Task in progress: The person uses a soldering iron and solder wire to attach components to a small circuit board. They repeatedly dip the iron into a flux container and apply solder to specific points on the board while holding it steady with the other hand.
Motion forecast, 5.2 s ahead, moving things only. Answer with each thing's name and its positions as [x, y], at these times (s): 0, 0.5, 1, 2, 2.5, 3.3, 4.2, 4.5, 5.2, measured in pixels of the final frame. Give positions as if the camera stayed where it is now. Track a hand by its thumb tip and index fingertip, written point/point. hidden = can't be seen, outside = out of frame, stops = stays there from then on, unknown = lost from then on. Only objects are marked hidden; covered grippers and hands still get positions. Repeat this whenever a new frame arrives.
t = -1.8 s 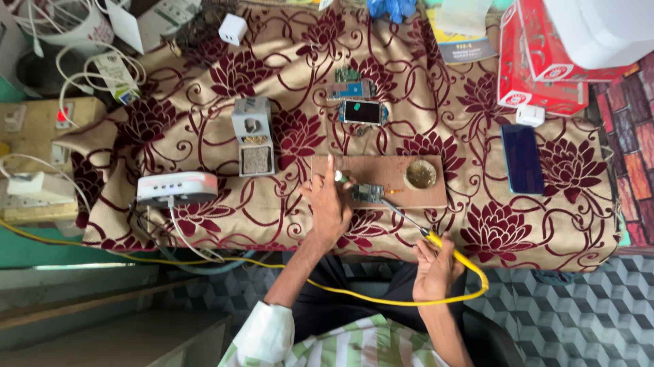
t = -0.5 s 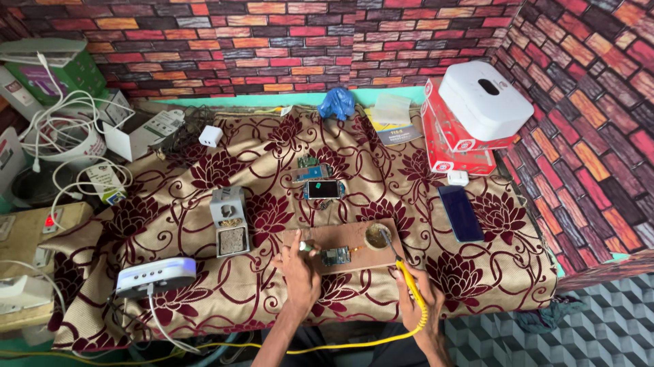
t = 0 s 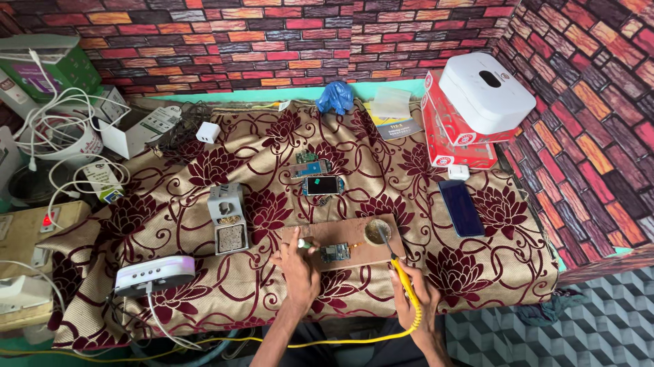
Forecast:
yellow soldering iron: [400, 269] [407, 289] [408, 279] [413, 269] [413, 271] [396, 263] [377, 242] [373, 239] [378, 231]
right hand: [395, 274]/[401, 265] [411, 296]/[412, 286] [426, 276]/[412, 279] [437, 264]/[420, 268] [435, 266]/[421, 270] [408, 253]/[402, 264] [383, 233]/[381, 239] [367, 234]/[374, 238] [367, 237]/[379, 239]

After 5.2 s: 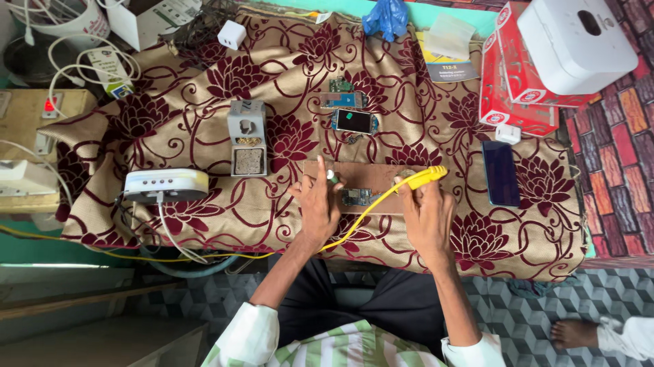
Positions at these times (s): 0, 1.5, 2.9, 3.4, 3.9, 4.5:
yellow soldering iron: [411, 181] [425, 222] [429, 229] [428, 228] [426, 225] [463, 228]
right hand: [398, 186]/[410, 190] [429, 213]/[434, 231] [437, 223]/[439, 232] [437, 223]/[442, 234] [432, 220]/[431, 234] [477, 227]/[473, 242]

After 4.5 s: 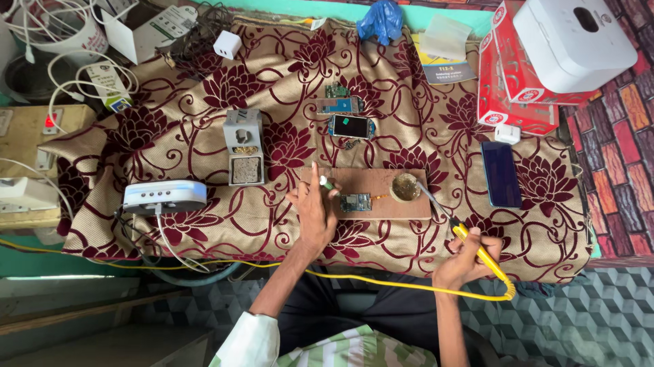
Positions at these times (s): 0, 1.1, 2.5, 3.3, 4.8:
yellow soldering iron: [462, 231] [441, 227] [429, 232] [429, 230] [404, 207]
right hand: [476, 230]/[473, 246] [439, 216]/[444, 234] [441, 227]/[442, 232] [441, 225]/[443, 228] [400, 198]/[412, 213]

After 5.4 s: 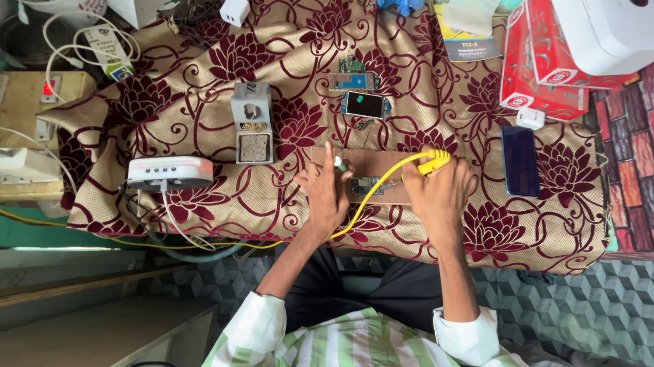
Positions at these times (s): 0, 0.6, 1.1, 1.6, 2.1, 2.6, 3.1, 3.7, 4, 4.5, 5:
yellow soldering iron: [419, 170] [423, 185] [435, 217] [432, 227] [412, 245] [407, 241] [420, 224] [434, 209] [420, 230] [422, 222] [436, 216]
green screwdriver with white cap: [340, 164] [340, 165] [339, 166] [339, 166] [339, 166] [349, 179] [344, 176] [348, 179] [351, 152] [343, 182] [342, 170]
left hand: [343, 179]/[327, 144] [344, 178]/[326, 146] [342, 178]/[324, 144] [345, 176]/[325, 147] [343, 177]/[325, 146] [354, 180]/[340, 159] [349, 179]/[341, 158] [348, 179]/[347, 172] [347, 160]/[344, 147] [340, 184]/[344, 174] [349, 175]/[342, 164]
right hand: [409, 169]/[427, 155] [416, 181]/[438, 167] [440, 208]/[441, 220] [428, 238]/[450, 237] [412, 251]/[427, 247] [408, 243]/[416, 242] [422, 230]/[430, 221] [437, 220]/[444, 208] [423, 240]/[431, 230] [423, 231]/[431, 223] [438, 228]/[450, 218]

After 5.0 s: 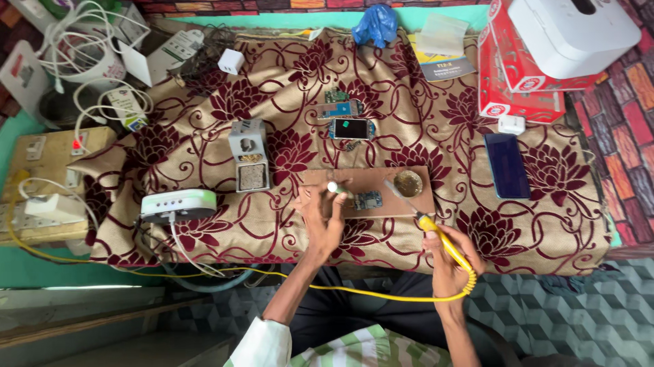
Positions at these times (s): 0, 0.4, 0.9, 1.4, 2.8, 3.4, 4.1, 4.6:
yellow soldering iron: [428, 225] [446, 232] [447, 225] [457, 221] [448, 215] [447, 219] [442, 215] [439, 214]
green screwdriver with white cap: [336, 190] [334, 187] [340, 189] [343, 187] [348, 189] [349, 197] [338, 196] [336, 194]
left hand: [342, 194]/[335, 184] [330, 191]/[338, 184] [338, 191]/[347, 190] [341, 192]/[349, 186] [346, 194]/[352, 186] [342, 208]/[352, 191] [338, 206]/[344, 198] [335, 200]/[341, 194]
right hand: [431, 237]/[442, 226] [459, 250]/[460, 235] [480, 220]/[462, 223] [484, 220]/[469, 217] [453, 216]/[470, 212] [470, 215]/[462, 214] [464, 212]/[451, 215] [465, 210]/[449, 213]

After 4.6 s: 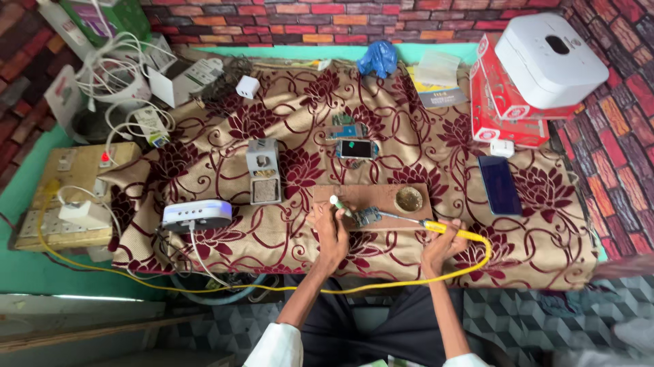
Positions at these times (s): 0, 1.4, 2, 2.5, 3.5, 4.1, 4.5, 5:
yellow soldering iron: [433, 225] [429, 224] [431, 225] [436, 226] [436, 222] [428, 227] [403, 251] [395, 257]
left hand: [338, 210]/[343, 204] [335, 201]/[343, 193] [331, 199]/[341, 189] [332, 207]/[340, 194] [339, 207]/[345, 204] stops
right hand: [456, 221]/[442, 225] [449, 219]/[437, 221] [450, 221]/[443, 219] [456, 223]/[455, 216] [458, 218]/[448, 216] [442, 224]/[435, 223] [407, 254]/[403, 248] [401, 276]/[397, 266]

